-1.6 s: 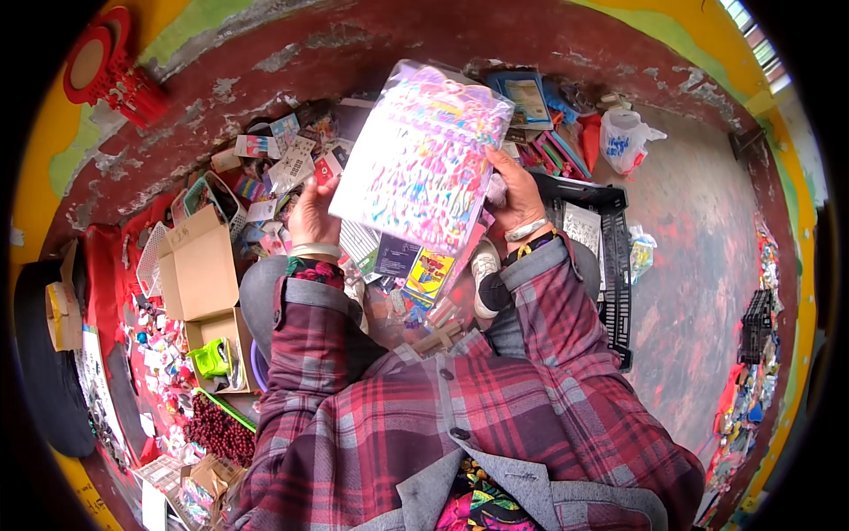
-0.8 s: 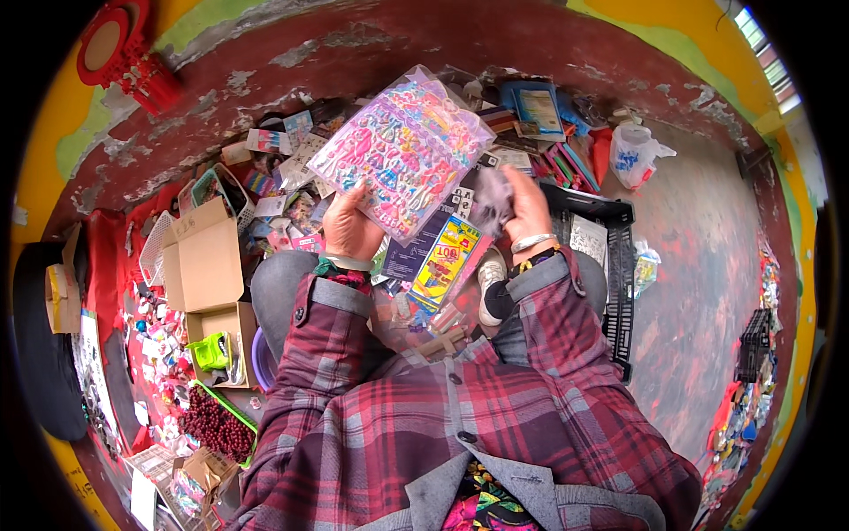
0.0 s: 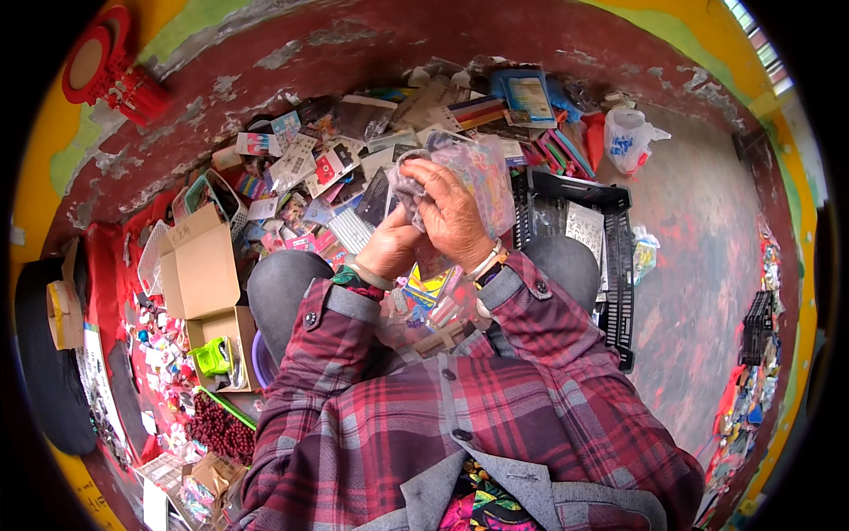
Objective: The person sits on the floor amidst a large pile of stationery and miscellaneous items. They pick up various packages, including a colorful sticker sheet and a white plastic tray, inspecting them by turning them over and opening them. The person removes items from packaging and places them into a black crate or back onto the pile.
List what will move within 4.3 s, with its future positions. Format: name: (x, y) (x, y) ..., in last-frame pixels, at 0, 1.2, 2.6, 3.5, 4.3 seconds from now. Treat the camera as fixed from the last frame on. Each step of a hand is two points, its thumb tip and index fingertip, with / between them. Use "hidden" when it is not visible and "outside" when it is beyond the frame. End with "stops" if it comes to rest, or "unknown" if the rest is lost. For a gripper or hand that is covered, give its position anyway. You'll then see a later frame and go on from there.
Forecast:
colorful sticker sheet pack: (467, 179) (373, 127) (386, 173) (419, 162) (420, 161)
gray-purple cloth: (406, 190) (461, 195) (480, 192) (406, 227) (401, 236)
left hand: (425, 229)/(434, 197) (293, 179)/(313, 150) (350, 186)/(367, 176) (378, 186)/(395, 178) (378, 188)/(394, 182)
right hand: (425, 196)/(410, 168) (474, 164)/(452, 159) (483, 156)/(473, 158) (413, 225)/(407, 217) (411, 237)/(401, 228)

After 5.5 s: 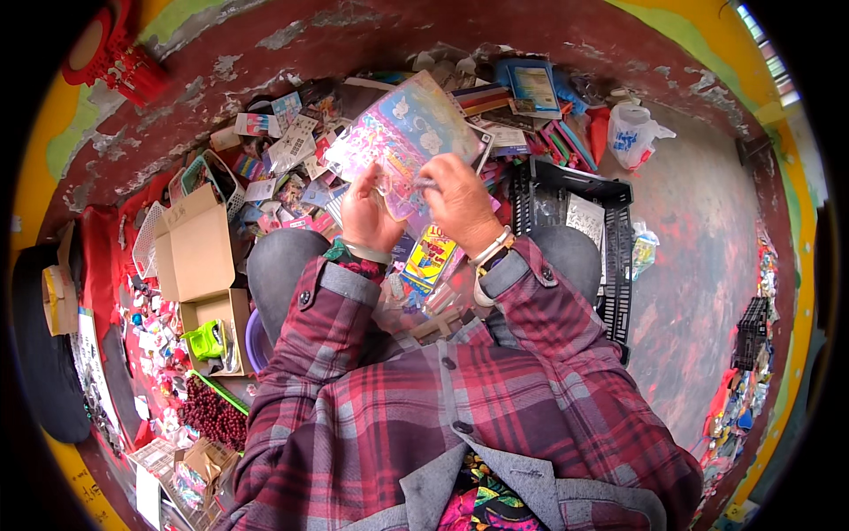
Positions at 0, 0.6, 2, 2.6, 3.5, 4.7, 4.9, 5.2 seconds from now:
colorful sticker sheet pack: (405, 141) (412, 141) (447, 160) (439, 158) (430, 147) (369, 192) (321, 230) (342, 265)
gray-purple cloth: (424, 185) hidden hidden hidden (406, 223) (497, 151) (472, 179) (498, 190)
left hand: (370, 165)/(383, 158) (374, 169)/(392, 159) (396, 177)/(411, 178) (388, 175)/(400, 175) (385, 171)/(404, 167) (279, 242)/(289, 217) (243, 302)/(246, 289) (255, 307)/(263, 288)
right hand: (427, 188)/(425, 173) (411, 206)/(411, 200) (421, 222)/(417, 220) (412, 220)/(409, 216) (412, 218)/(408, 215) (506, 144)/(499, 126) (494, 139)/(476, 140) (441, 232)/(419, 234)

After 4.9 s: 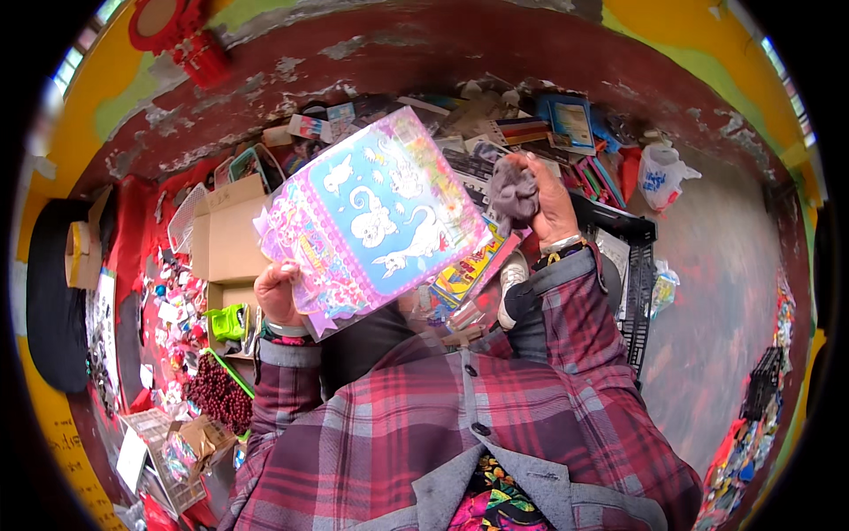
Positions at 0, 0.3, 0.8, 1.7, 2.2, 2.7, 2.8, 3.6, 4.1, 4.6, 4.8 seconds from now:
colorful sticker sheet pack: (374, 219) (394, 244) (450, 195) (460, 199) (407, 199) (425, 185) (464, 158) (616, 338) (602, 275) stops
gray-purple cloth: (512, 192) (533, 201) (585, 225) (559, 225) (548, 225) (484, 306) (511, 279) (572, 313) (584, 320) (590, 310) (585, 313)
left hand: (290, 270)/(296, 259) (301, 277)/(312, 261) (332, 217)/(396, 193) (382, 216)/(420, 221) (337, 208)/(382, 177) (361, 190)/(394, 165) (369, 188)/(406, 167) (399, 198)/(421, 191) (416, 205)/(426, 204) (428, 209)/(430, 211) (432, 209)/(433, 213)
right hand: (533, 159)/(518, 159) (482, 227)/(461, 232) (536, 261)/(525, 230) (418, 294)/(401, 263) (554, 222)/(544, 203) (486, 257)/(468, 252) (521, 246)/(506, 248) (644, 364)/(645, 357) (604, 310)/(601, 310) (590, 306)/(595, 310) (579, 317)/(586, 314)

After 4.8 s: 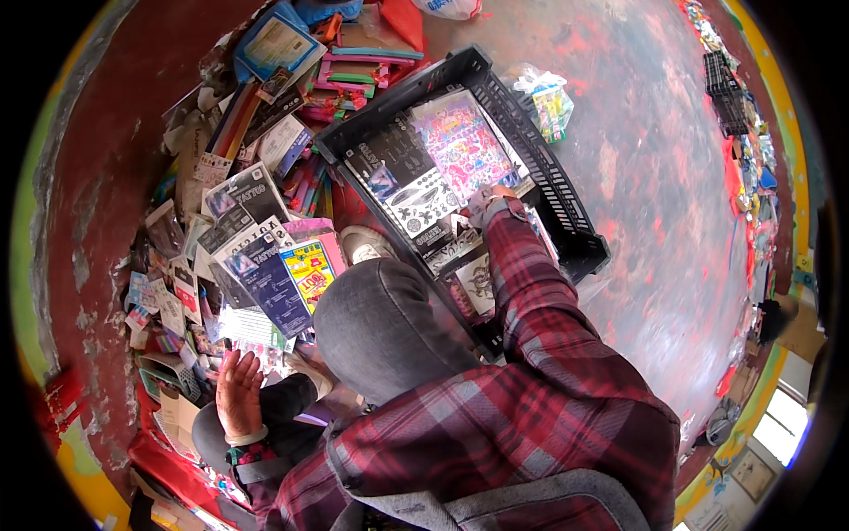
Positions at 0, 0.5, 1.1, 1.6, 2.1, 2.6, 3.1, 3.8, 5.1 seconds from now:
gray-purple cloth: (476, 207) (482, 204) (496, 202) (478, 210) (370, 130) (218, 240) (236, 237) (233, 232) (253, 353)
yellow and blue plastic package: (308, 273) (308, 273) (308, 273) (308, 273) (308, 273) (308, 273) (310, 282) (301, 286) (130, 408)
left hand: (223, 375)/(233, 351) (226, 375)/(236, 350) (235, 374)/(240, 352) (238, 377)/(244, 357) (229, 337)/(244, 335) (301, 306)/(297, 297) (319, 282)/(298, 283) (311, 277)/(307, 268) (127, 377)/(121, 362)
right hand: (473, 220)/(479, 204) (491, 184)/(487, 185) (490, 212)/(495, 202) (470, 221)/(470, 215) (361, 97)/(360, 103) (188, 195)/(182, 199) (205, 171)/(197, 187) (202, 171)/(197, 188) (228, 364)/(232, 358)

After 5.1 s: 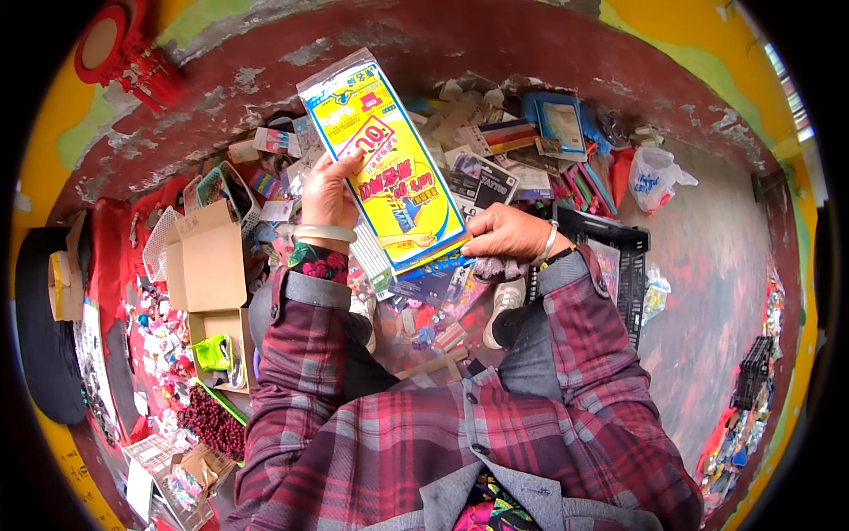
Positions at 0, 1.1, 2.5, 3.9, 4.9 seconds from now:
gray-purple cloth: (500, 265) (462, 247) hidden (507, 239) (528, 219)
yellow and blue plastic package: (385, 166) (367, 146) (362, 146) (454, 200) (451, 214)
flat white pad: hidden hidden (357, 139) (448, 205) (450, 218)
left hand: (357, 151)/(360, 138) (322, 149)/(323, 136) (349, 145)/(347, 128) (422, 176)/(434, 176) (435, 192)/(441, 193)
right hand: (467, 252)/(461, 253) (455, 199)/(443, 204) (454, 237)/(437, 220) (484, 200)/(476, 209) (517, 173)/(504, 177)

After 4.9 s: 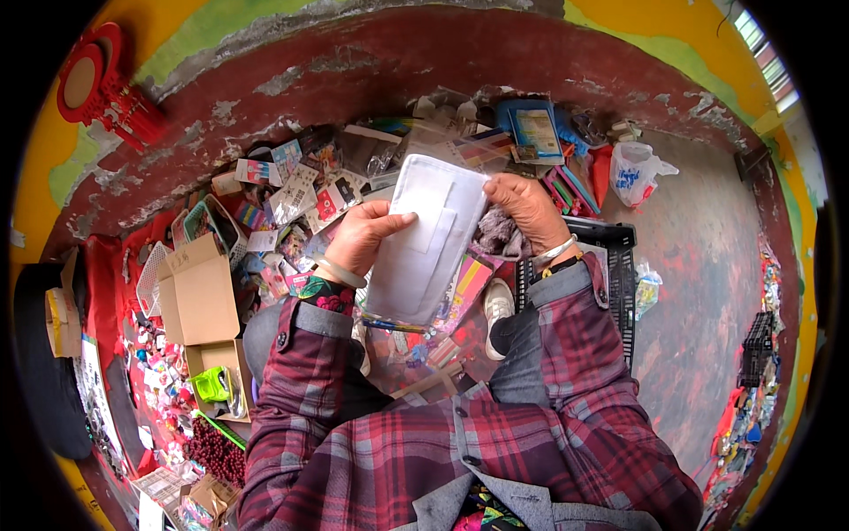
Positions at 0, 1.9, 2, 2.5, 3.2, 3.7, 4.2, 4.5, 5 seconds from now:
gray-purple cloth: (501, 232) hidden hidden hidden hidden (515, 234) (519, 236) (520, 233) (531, 227)
yellow and blue plastic package: (422, 236) (422, 214) (423, 214) (421, 217) (431, 233) (395, 197) (382, 179) (368, 179) (321, 180)
flat white pad: (424, 239) (422, 216) (423, 216) (417, 215) (419, 204) (421, 196) (420, 184) (422, 183) (439, 186)
left hand: (408, 214)/(414, 215) (404, 228)/(422, 198) (407, 230)/(422, 200) (412, 230)/(415, 203) (437, 258)/(424, 189) (303, 176)/(301, 168) (307, 172)/(315, 170) (294, 173)/(303, 173) (262, 176)/(269, 176)
right hand: (486, 188)/(475, 193) (458, 210)/(458, 198) (456, 211)/(458, 197) (442, 229)/(439, 221) (450, 233)/(445, 232) (495, 201)/(493, 201) (505, 197)/(495, 189) (506, 192)/(502, 195) (519, 189)/(519, 193)

